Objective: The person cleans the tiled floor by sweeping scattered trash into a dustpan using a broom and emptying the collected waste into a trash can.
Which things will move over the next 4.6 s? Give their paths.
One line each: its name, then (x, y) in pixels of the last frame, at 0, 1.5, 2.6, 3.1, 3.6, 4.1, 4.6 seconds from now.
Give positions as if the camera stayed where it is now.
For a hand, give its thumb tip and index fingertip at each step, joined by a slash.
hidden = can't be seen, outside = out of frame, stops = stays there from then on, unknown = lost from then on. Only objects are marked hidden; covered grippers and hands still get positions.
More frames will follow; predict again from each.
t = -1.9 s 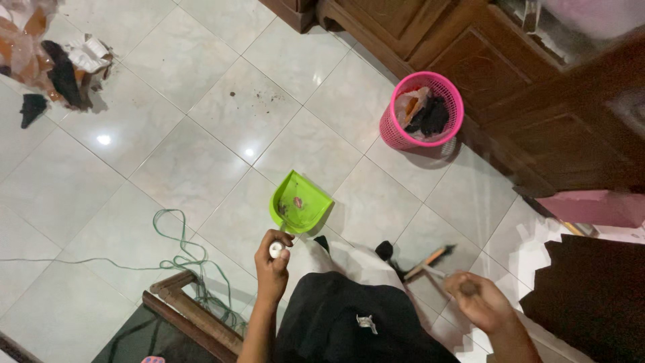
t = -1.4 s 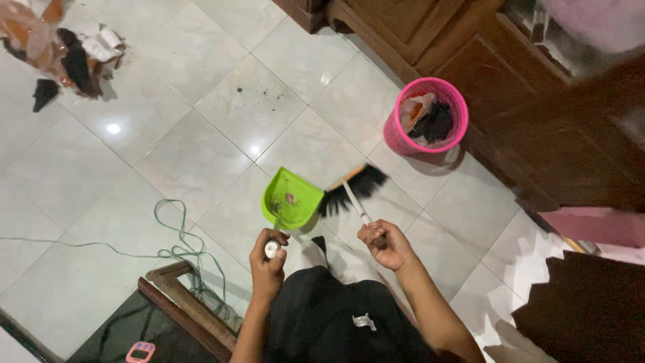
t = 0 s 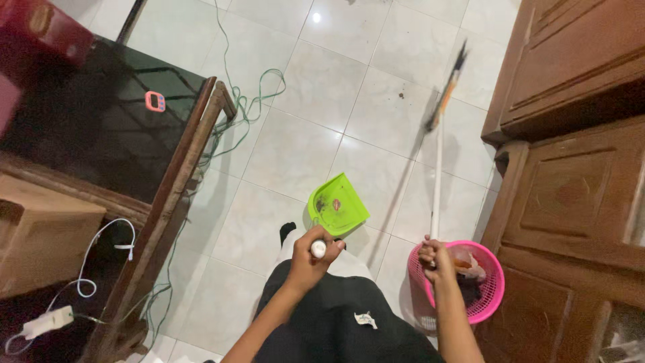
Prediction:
black-bristled broom with white handle: (440, 131) (469, 178) (529, 65) (439, 20) outside outside outside
green long-handled dustpan: (336, 207) (403, 62) outside outside outside outside outside
left hand: (341, 244)/(327, 250) (368, 84)/(359, 85) (408, 2)/(407, 14) outside outside outside outside
right hand: (426, 239)/(427, 235) (446, 207)/(450, 209) (503, 117)/(506, 121) (454, 39)/(459, 44) (485, 67)/(486, 66) (479, 32)/(490, 35) (542, 36)/(545, 34)

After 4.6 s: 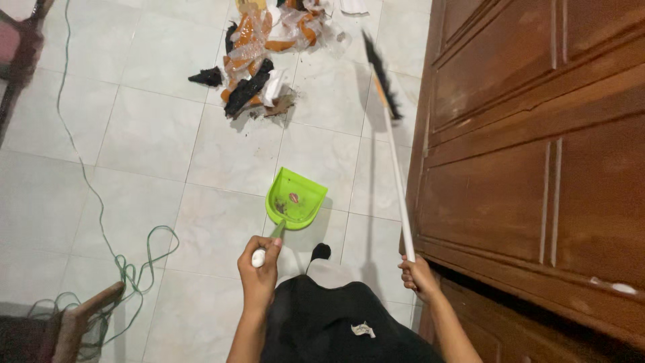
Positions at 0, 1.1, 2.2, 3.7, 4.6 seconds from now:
black-bristled broom with white handle: (391, 136) (405, 97) outside outside outside
green long-handled dustpan: (294, 201) (305, 85) outside outside outside
crumpled clear plastic with orange tape: (297, 28) (297, 28) (297, 28) (297, 28) outside
left hand: (276, 241)/(274, 250) (293, 106)/(290, 119) (369, 6)/(371, 17) outside outside
right hand: (399, 264)/(403, 257) (386, 172)/(395, 172) (441, 56)/(450, 54) outside outside

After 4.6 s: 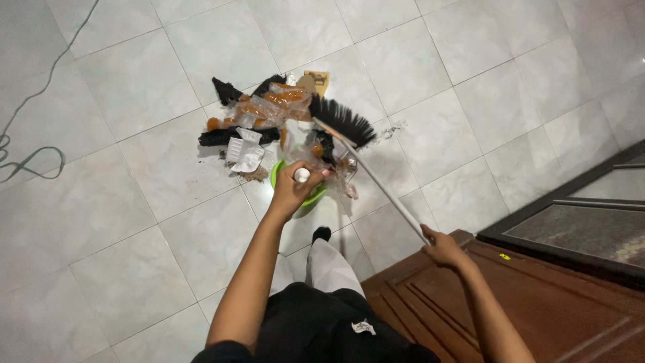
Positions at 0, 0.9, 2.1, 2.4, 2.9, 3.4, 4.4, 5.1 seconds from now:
black-bristled broom with white handle: (368, 169) (326, 219) (113, 221) (65, 238) outside outside outside outside
green long-handled dustpan: (297, 187) (258, 246) (16, 316) outside outside outside outside outside
crumpled clear plastic with orange tape: (324, 159) (305, 190) (165, 203) (145, 219) (113, 262) (70, 320) outside outside
left hand: (327, 175)/(319, 181) (214, 229)/(221, 239) outside outside outside outside outside outside
right hand: (425, 249)/(424, 224) (400, 308)/(397, 275) (240, 234)/(251, 215) (191, 211)/(198, 197) (86, 238)/(92, 225) outside outside outside

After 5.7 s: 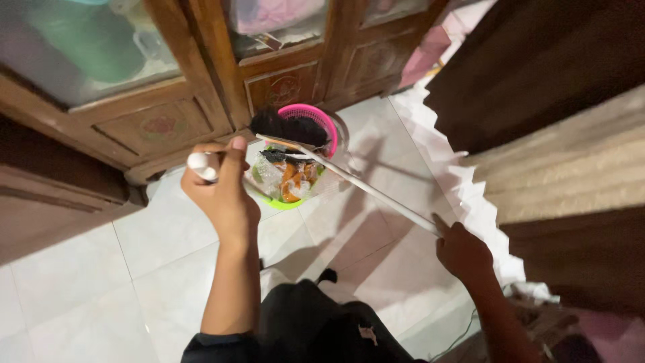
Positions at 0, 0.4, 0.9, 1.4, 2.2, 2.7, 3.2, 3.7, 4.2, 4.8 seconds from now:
black-bristled broom with white handle: (338, 169) (349, 185) (372, 217) (384, 200) (395, 209) (401, 214) (425, 210) (383, 226) (380, 236) (371, 231)
green long-handled dustpan: (282, 186) (306, 220) (311, 286) (302, 219) (315, 200) (326, 202) (347, 227) (342, 238) (363, 281) outside
crumpled clear plastic with orange tape: (285, 176) (299, 204) (304, 251) (311, 175) (327, 201) (335, 211) (356, 240) (358, 260) (317, 199) (298, 170)
clear wrapper scrap with orange tape: hidden hidden hidden (346, 196) (344, 224) stops
left hand: (237, 143)/(230, 159) (252, 161)/(249, 182) (211, 230)/(210, 253) (339, 237)/(325, 243) outside/(350, 352) outside outside (431, 357)/(426, 351) outside outside
right hand: (440, 242)/(438, 224) (454, 231)/(453, 220) (499, 275)/(496, 272) (484, 304)/(482, 296) (478, 338)/(476, 328) (484, 329)/(485, 319) (510, 335)/(505, 323) (493, 362)/(482, 348) (467, 335)/(464, 325) (437, 298)/(438, 296)

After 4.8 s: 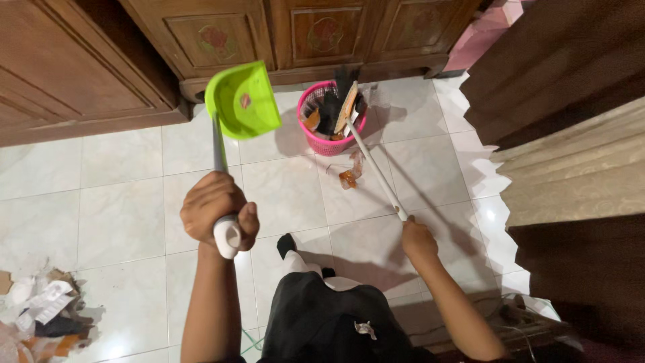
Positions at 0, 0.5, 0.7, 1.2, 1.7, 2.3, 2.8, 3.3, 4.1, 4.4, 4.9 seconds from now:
black-bristled broom with white handle: (363, 146) (409, 134) (441, 136) (430, 183) (347, 180) (310, 173) (378, 201) (288, 212) (337, 124) (401, 102) (428, 152)
green long-handled dustpan: (242, 101) (283, 170) (296, 178) (280, 165) (265, 160) (261, 169) (238, 191) (232, 208) (229, 89) (249, 27) (312, 86)
clear wrapper scrap with orange tape: (349, 173) (349, 173) (349, 173) (349, 173) (329, 185) (290, 197) (290, 197) (252, 216) (248, 114) (266, 60) (329, 111)
left hand: (254, 197)/(243, 211) (254, 186)/(251, 193) (265, 182)/(262, 188) (259, 172)/(256, 175) (253, 156)/(249, 160) (241, 167)/(241, 172) (237, 182)/(230, 187) (240, 188)/(236, 191) (189, 113)/(182, 127) (268, 138)/(253, 146) (351, 253)/(349, 242)
right hand: (409, 222)/(412, 225) (484, 260)/(482, 254) (483, 266)/(485, 271) (466, 239)/(469, 240) (405, 217)/(406, 219) (410, 236)/(408, 226) (459, 249)/(462, 244) (369, 259)/(370, 252) (463, 250)/(466, 235) (469, 253)/(474, 242) (462, 269)/(461, 264)

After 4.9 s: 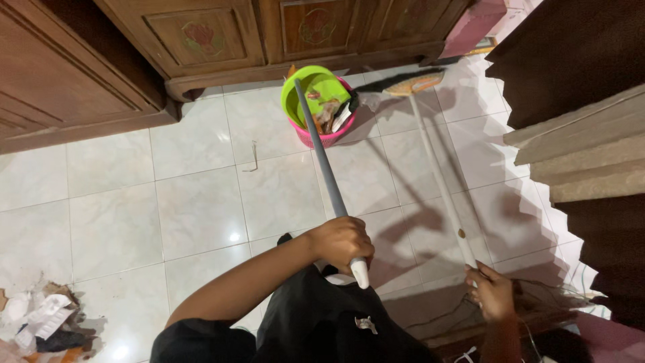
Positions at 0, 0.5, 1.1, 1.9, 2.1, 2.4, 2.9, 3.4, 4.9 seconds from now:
black-bristled broom with white handle: (430, 153) (447, 159) (448, 197) (229, 175) (176, 180) (231, 142) (228, 111) (179, 136) (246, 119)
green long-handled dustpan: (311, 98) (324, 104) (252, 154) (160, 214) (145, 203) (140, 178) (154, 148) (154, 152) (161, 177)
clear wrapper scrap with orange tape: (326, 111) (343, 115) stops
left hand: (360, 271)/(358, 260) (391, 262)/(372, 265) (217, 300)/(221, 311) (139, 238)/(143, 250) (133, 234)/(136, 246) (129, 219)/(129, 232) (141, 189)/(143, 199) (156, 178)/(156, 187) (138, 207)/(146, 214)
right hand: (469, 273)/(467, 266) (482, 283)/(480, 277) (496, 278)/(502, 282) (298, 210)/(298, 209) (279, 198)/(278, 190) (325, 198)/(333, 184) (271, 171)/(272, 168) (290, 159)/(287, 156) (304, 186)/(304, 180)

